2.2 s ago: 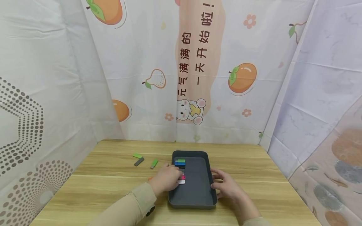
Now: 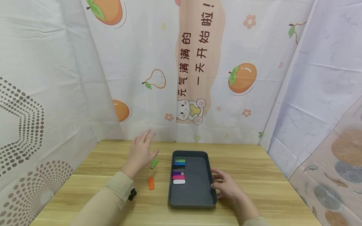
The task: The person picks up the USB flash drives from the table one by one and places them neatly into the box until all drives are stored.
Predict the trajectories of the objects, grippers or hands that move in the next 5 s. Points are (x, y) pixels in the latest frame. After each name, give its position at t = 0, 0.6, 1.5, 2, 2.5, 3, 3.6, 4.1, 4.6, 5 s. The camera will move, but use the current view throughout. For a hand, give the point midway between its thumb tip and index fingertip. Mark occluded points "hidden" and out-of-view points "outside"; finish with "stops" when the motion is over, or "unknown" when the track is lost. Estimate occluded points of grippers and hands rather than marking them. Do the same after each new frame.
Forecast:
left hand: (154, 143) (146, 143) (140, 151) (139, 155) (137, 161) (136, 167) stops

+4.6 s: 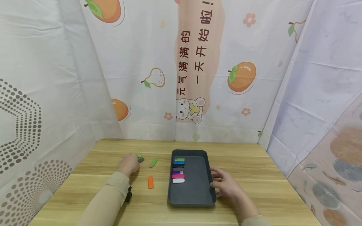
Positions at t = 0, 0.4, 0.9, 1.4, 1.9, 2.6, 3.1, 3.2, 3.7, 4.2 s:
gray USB flash drive: (141, 161) (141, 159) (145, 154) (150, 152) (158, 153) (169, 158) (175, 163) (176, 164) (180, 170) (181, 174)
left hand: (133, 167) (134, 165) (140, 159) (146, 157) (155, 157) (166, 162) (171, 168) (172, 168) (176, 174) (177, 178)

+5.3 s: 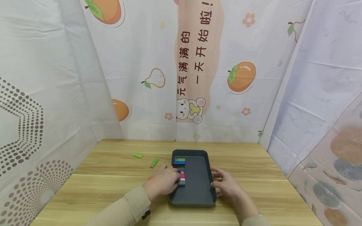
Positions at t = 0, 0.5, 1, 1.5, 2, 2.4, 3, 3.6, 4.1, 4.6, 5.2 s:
green USB flash drive: (137, 155) (137, 155) (137, 155) (137, 155) (137, 155) (137, 155) (137, 155) (137, 155) (137, 155) (139, 156) (143, 164)
left hand: (176, 187) (176, 186) (176, 187) (178, 177) (173, 162) (163, 151) (149, 148) (141, 154) (139, 160) (139, 164) (138, 167)

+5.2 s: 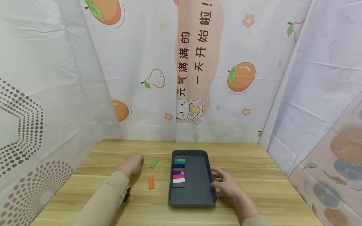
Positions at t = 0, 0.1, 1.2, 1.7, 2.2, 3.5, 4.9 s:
green USB flash drive: (143, 164) (143, 164) (143, 164) (143, 164) (143, 163) (157, 151) (180, 171)
left hand: (138, 167) (138, 167) (137, 169) (137, 169) (138, 167) (155, 154) (177, 174)

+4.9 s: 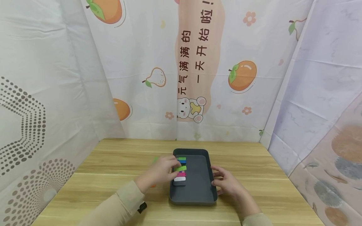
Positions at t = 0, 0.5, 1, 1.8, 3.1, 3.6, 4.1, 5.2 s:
green USB flash drive: (180, 169) (181, 176) (180, 183) (180, 186) stops
left hand: (178, 172) (179, 179) (178, 187) (177, 191) (175, 191) (178, 187) (179, 173) (161, 143)

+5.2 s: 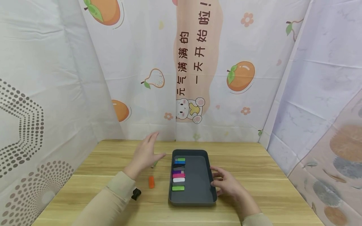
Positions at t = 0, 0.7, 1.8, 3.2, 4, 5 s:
green USB flash drive with metal plug: (154, 164) (154, 164) (154, 164) (154, 163) (154, 163) (158, 156)
left hand: (160, 144) (151, 146) (148, 159) (149, 168) (148, 170) (155, 162)

